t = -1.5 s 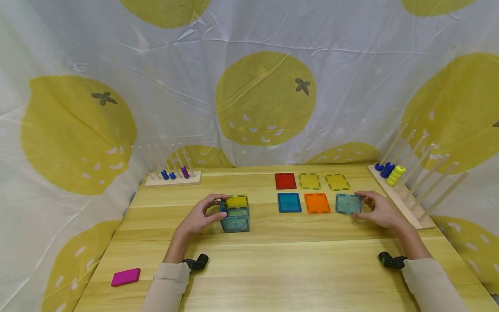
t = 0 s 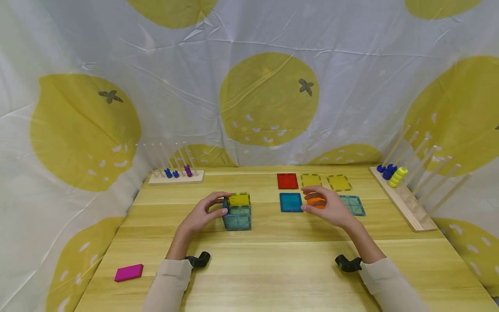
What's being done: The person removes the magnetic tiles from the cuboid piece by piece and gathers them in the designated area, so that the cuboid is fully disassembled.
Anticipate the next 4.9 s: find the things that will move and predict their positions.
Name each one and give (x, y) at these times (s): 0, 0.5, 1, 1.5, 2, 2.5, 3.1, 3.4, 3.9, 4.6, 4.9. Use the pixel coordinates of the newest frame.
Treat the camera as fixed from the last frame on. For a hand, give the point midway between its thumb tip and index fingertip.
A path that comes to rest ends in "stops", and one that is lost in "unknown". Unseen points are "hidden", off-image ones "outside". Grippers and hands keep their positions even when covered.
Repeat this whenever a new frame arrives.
light blue square magnetic tile: (237, 223) (237, 223) (237, 223) (237, 222) (237, 222) (243, 220) (265, 216) (278, 218) (295, 224) (295, 229) (294, 230)
right hand: (298, 200) (262, 208) (245, 215) (234, 218) (226, 220) (235, 219) (261, 210) (277, 211) (295, 216) (296, 231) (295, 229)

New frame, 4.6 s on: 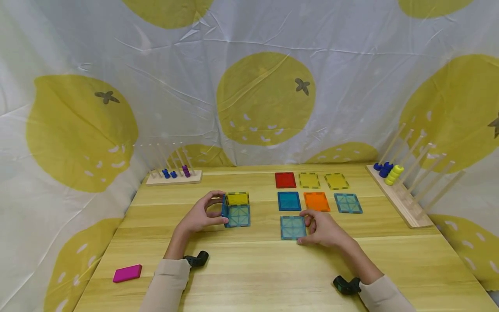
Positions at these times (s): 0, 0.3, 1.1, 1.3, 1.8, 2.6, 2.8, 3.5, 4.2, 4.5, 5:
yellow square magnetic tile: (238, 198) (238, 198) (239, 203) (239, 203) (239, 203) (239, 203) (240, 203) (245, 200) (286, 203) (306, 209) (321, 217)
right hand: (294, 230) (293, 228) (268, 203) (259, 202) (244, 201) (232, 200) (230, 200) (241, 196) (284, 195) (304, 200) (322, 208)

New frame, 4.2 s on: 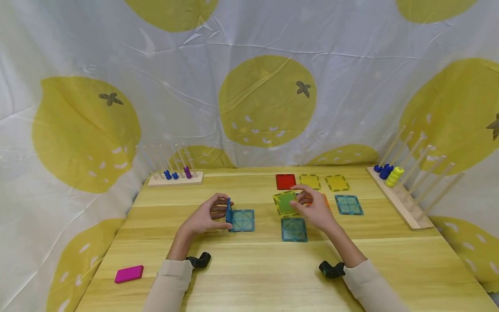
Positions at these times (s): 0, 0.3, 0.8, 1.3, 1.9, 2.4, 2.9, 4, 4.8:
yellow square magnetic tile: (287, 204) (307, 210) (322, 218) (326, 226) stops
right hand: (285, 196) (305, 201) (323, 209) (326, 217) (325, 220) (325, 217) (302, 206) (245, 216) (235, 221)

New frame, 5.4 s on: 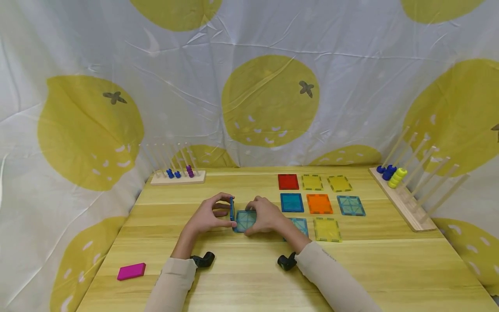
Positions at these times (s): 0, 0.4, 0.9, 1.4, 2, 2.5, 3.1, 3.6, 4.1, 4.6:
light blue square magnetic tile: (246, 221) (252, 217) (277, 215) (316, 217) (351, 224) (360, 229) stops
dark blue square magnetic tile: (232, 212) (232, 213) (233, 214) (233, 215) (233, 215) (233, 215) (232, 215) (235, 212) (257, 221) (292, 253)
left hand: (229, 211) (229, 211) (230, 212) (230, 213) (230, 213) (230, 214) (229, 214) (233, 212) (258, 224) (293, 256)
right hand: (239, 223) (245, 218) (269, 217) (309, 218) (344, 227) (352, 230) (353, 230) (349, 215) (341, 199) (331, 196)

